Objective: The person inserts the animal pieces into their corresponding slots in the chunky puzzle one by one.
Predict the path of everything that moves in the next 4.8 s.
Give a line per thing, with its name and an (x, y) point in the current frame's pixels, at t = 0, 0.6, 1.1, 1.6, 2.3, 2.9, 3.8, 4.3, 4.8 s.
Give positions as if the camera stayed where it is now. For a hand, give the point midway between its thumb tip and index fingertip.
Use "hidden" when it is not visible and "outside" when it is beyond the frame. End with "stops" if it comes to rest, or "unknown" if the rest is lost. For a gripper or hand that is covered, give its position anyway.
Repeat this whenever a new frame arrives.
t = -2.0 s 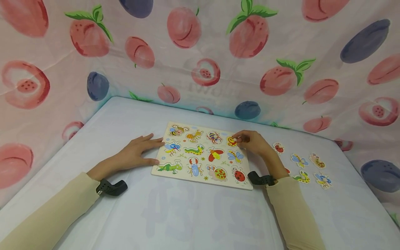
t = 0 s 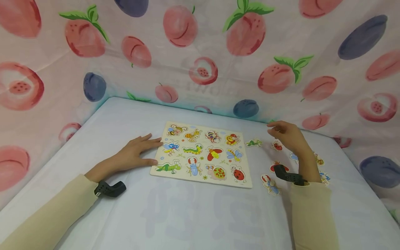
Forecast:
right hand: (268, 128) (286, 138) (304, 152) (318, 164) (320, 174) (319, 176) (317, 175) stops

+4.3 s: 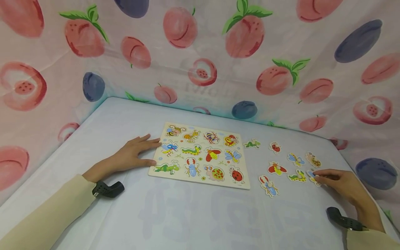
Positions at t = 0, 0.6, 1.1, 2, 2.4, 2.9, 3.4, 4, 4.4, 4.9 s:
blue dragonfly puzzle piece: (315, 177) (315, 177) (315, 177) (315, 177) (314, 176) (314, 175) (313, 172) (310, 165) (300, 160) (287, 151)
right hand: (313, 176) (313, 176) (314, 177) (314, 175) (314, 175) (312, 174) (313, 171) (311, 163) (301, 157) (287, 147)

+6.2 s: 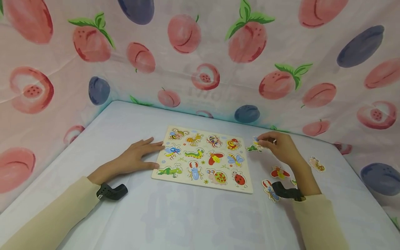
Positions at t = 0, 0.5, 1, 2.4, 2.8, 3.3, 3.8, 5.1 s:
blue dragonfly puzzle piece: (258, 144) (245, 142) (232, 140) (208, 140) (200, 140) (192, 141) (185, 143) (171, 148)
right hand: (258, 141) (245, 140) (233, 138) (208, 138) (201, 138) (193, 139) (186, 141) (171, 146)

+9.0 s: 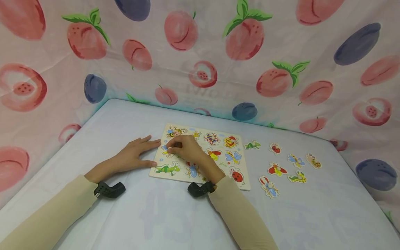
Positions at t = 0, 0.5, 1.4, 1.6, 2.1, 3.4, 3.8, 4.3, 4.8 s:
right hand: (168, 148) (168, 149) (169, 148) (169, 148) (169, 148) (208, 129) (229, 132) (254, 140) (277, 152)

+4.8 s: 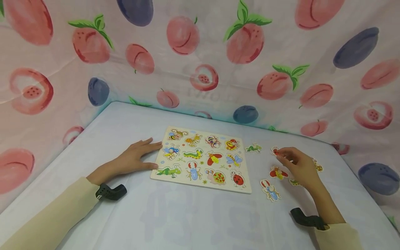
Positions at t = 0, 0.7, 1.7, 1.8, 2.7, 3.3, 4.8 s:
green caterpillar puzzle piece: (294, 182) (294, 182) (298, 181) (299, 181) (297, 180) (296, 179) (289, 175)
right hand: (278, 155) (301, 168) (300, 179) (300, 179) (298, 179) (299, 177) (293, 174)

